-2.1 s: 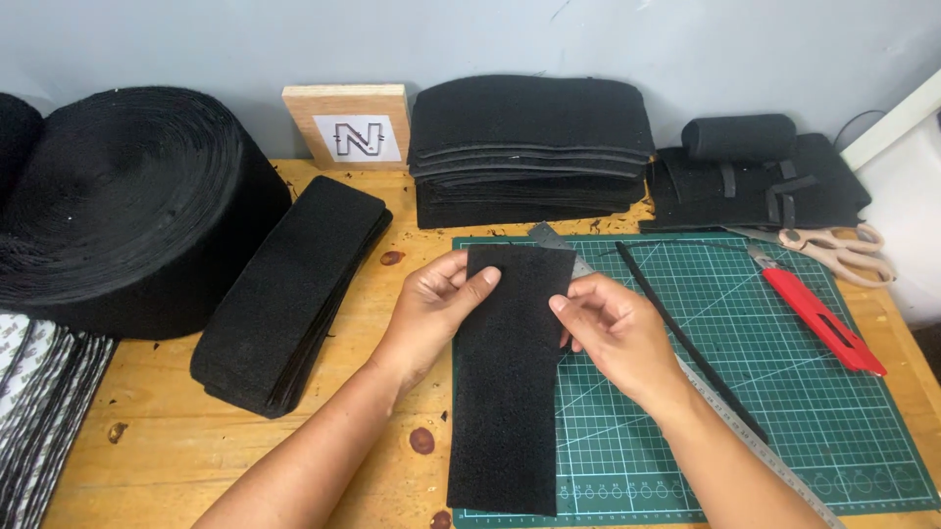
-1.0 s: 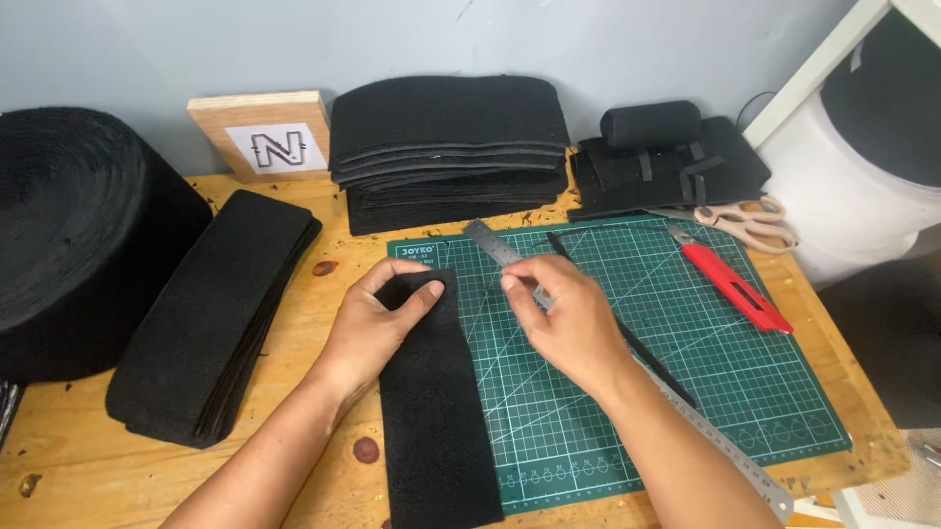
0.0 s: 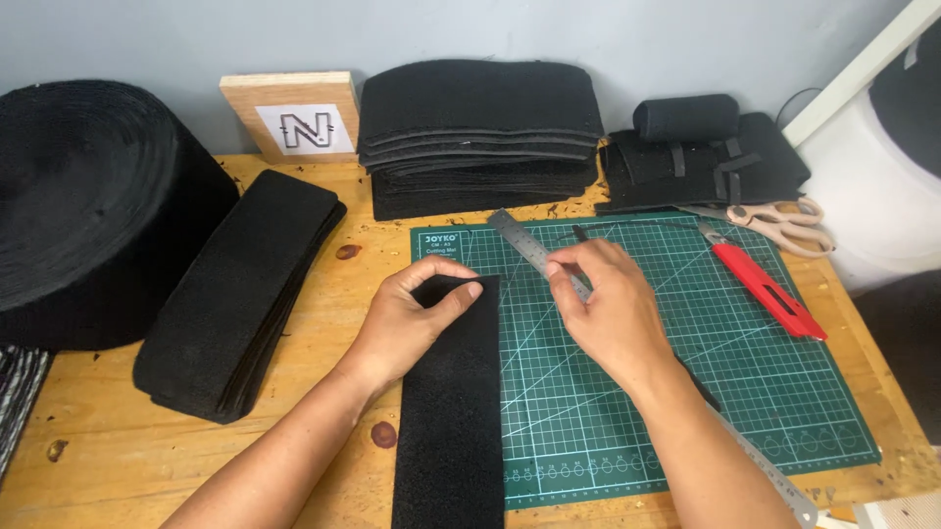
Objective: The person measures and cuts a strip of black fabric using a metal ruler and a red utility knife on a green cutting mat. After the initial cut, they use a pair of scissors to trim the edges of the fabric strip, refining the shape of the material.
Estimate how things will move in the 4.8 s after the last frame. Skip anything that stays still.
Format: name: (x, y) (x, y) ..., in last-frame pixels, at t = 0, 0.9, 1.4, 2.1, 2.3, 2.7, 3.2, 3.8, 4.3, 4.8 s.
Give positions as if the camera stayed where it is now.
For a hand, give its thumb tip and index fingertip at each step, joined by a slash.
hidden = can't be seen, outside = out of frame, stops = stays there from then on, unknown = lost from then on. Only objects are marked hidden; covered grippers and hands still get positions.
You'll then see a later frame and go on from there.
black fabric strip: (453, 404) (454, 407) (452, 406) (441, 392) (430, 389) (434, 388) (440, 398) (436, 404) (444, 396) (410, 408)
scissors with beige handles: (751, 217) (753, 221) (766, 234) (538, 257) (528, 275) (499, 297) (506, 295) (519, 296) (514, 296) (447, 301)
left hand: (479, 289)/(476, 270) (472, 287)/(470, 282) (476, 287)/(469, 285) (461, 274)/(454, 268) (453, 265)/(442, 263) (453, 272)/(442, 274) (468, 284)/(455, 289) (454, 283)/(454, 282) (440, 270)/(433, 271) (408, 275)/(400, 264)
right hand: (554, 268)/(550, 263) (778, 260)/(778, 219) (808, 258)/(790, 220) (577, 281)/(535, 263) (553, 354)/(521, 276) (514, 366)/(495, 308) (516, 362)/(506, 303) (527, 349)/(518, 314) (521, 353)/(512, 298) (458, 351)/(453, 309)

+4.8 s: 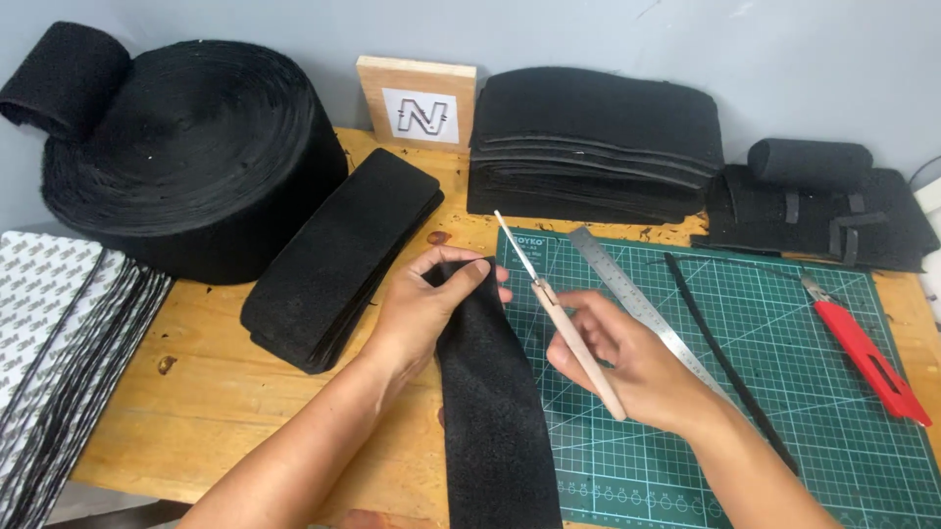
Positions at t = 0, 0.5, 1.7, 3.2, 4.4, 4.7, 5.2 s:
black fabric strip: (493, 397) (480, 377) (484, 381) (483, 382) (476, 385) (471, 386) (459, 389)
scissors with beige handles: (550, 303) (522, 289) (520, 295) (522, 299) (523, 302) (526, 304) (526, 309)
left hand: (513, 269)/(504, 257) (474, 256)/(473, 252) (482, 266)/(482, 262) (487, 273)/(483, 272) (493, 279)/(486, 276) stops
right hand: (549, 353)/(545, 310) (525, 345)/(507, 291) (527, 348)/(508, 295) (526, 351)/(509, 305) (528, 358)/(510, 314) (533, 358)/(514, 311) (538, 364)/(517, 312)

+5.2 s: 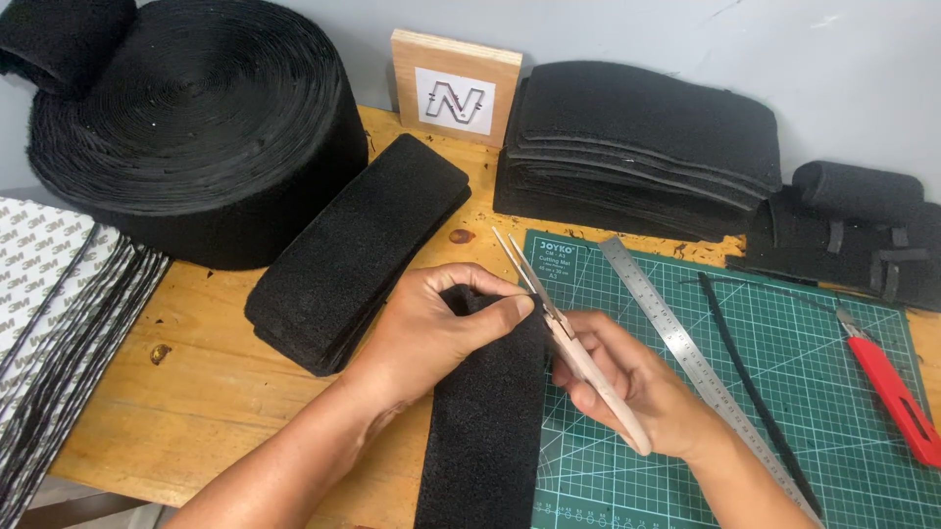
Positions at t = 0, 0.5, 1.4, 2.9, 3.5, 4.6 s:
black fabric strip: (487, 417) (477, 418) (467, 423) (472, 417) (515, 417) (482, 409)
scissors with beige handles: (562, 332) (565, 339) (567, 348) (596, 310) (631, 281) (598, 313)
left hand: (526, 301)/(525, 299) (527, 311)/(522, 306) (532, 326)/(529, 322) (532, 320)/(536, 303) (546, 331)/(560, 289) (541, 310)/(535, 289)
right hand: (573, 395)/(549, 333) (576, 404)/(551, 336) (585, 417)/(556, 342) (592, 370)/(582, 310) (581, 339)/(603, 290) (584, 365)/(575, 315)

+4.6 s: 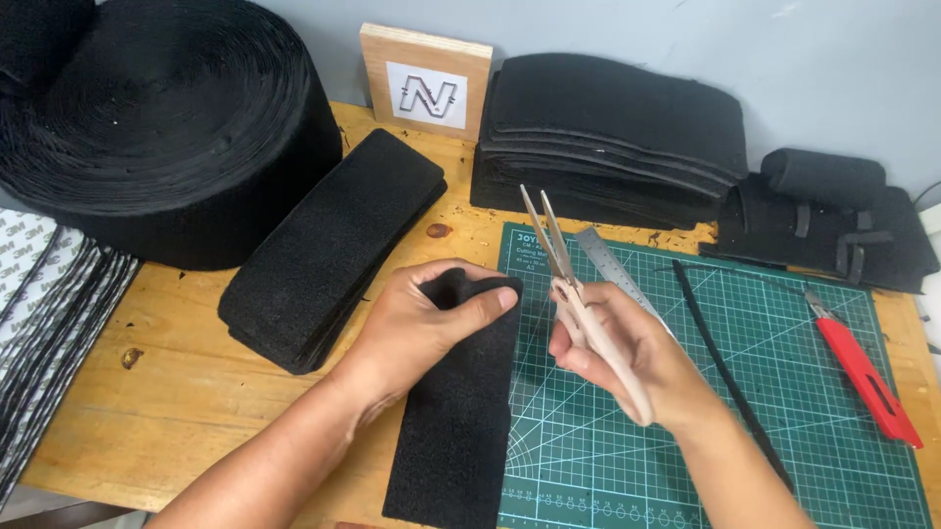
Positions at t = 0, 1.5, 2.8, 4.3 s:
black fabric strip: (459, 400) (446, 402) (442, 402) (436, 403)
scissors with beige handles: (572, 301) (552, 331) stops
left hand: (515, 299)/(510, 279) (518, 309)/(517, 306) (516, 312)/(511, 309) (518, 318)/(515, 314)
right hand: (559, 352)/(550, 304) (555, 391)/(536, 328) (552, 388)/(532, 336) (561, 398)/(539, 332)

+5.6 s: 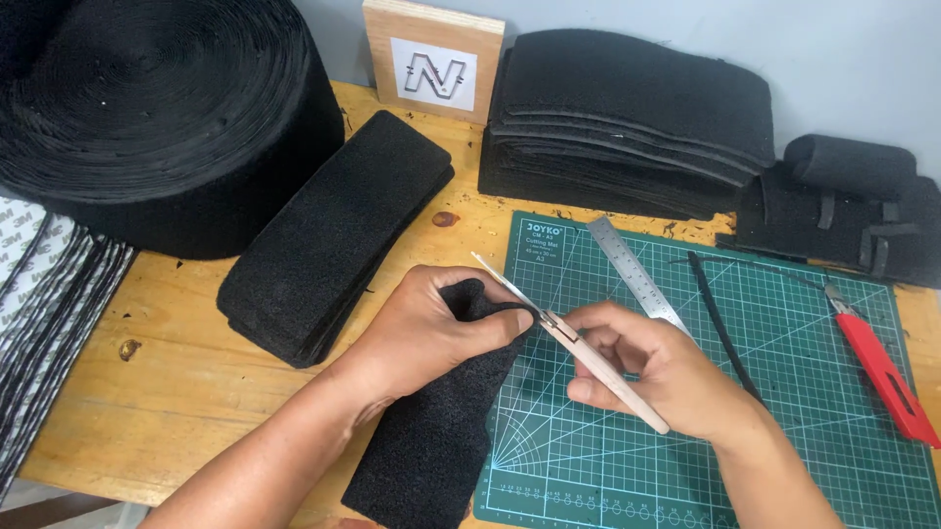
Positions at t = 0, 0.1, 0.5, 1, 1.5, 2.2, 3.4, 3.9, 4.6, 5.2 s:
black fabric strip: (438, 403) (439, 403) (478, 408) (515, 391) (484, 388) (462, 385) (469, 381) (456, 391) (427, 405) (437, 407)
scissors with beige handles: (563, 334) (570, 325) (607, 276) (642, 263) (637, 261) (663, 246) (675, 250) (600, 281) (573, 318) (567, 334)
left hand: (530, 318)/(524, 314) (528, 315)/(524, 314) (540, 304)/(540, 283) (536, 293)/(545, 292) (531, 284)/(545, 294) (510, 279)/(519, 272) (507, 273)/(515, 269) (515, 286)/(529, 276) (516, 295)/(515, 316) (526, 318)/(532, 333)
right hand: (569, 394)/(555, 338) (573, 385)/(559, 332) (571, 341)/(580, 277) (592, 315)/(620, 262) (594, 312)/(623, 260) (616, 297)/(624, 255) (627, 308)/(631, 252) (570, 343)/(582, 281) (570, 382)/(550, 319) (565, 395)/(546, 326)

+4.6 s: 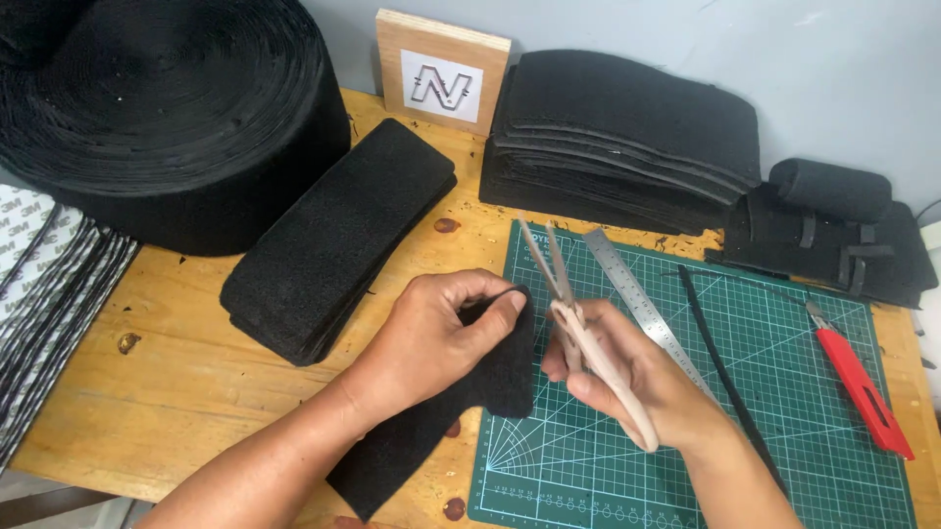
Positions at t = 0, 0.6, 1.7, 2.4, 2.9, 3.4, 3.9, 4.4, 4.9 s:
scissors with beige handles: (572, 323) (565, 339) (558, 340) stops
left hand: (518, 299)/(516, 320) (528, 322)/(533, 336) (526, 323)/(526, 340) (526, 324)/(525, 338) (525, 319)/(522, 337) (528, 318)/(527, 336) (529, 318)/(523, 339) stops
right hand: (568, 384)/(549, 324) (562, 398)/(544, 331) (557, 401)/(539, 339) (556, 399)/(537, 343) (553, 395)/(537, 338) (552, 397)/(535, 341) (558, 398)/(540, 344) (556, 396)/(536, 340) (553, 390)/(537, 342)

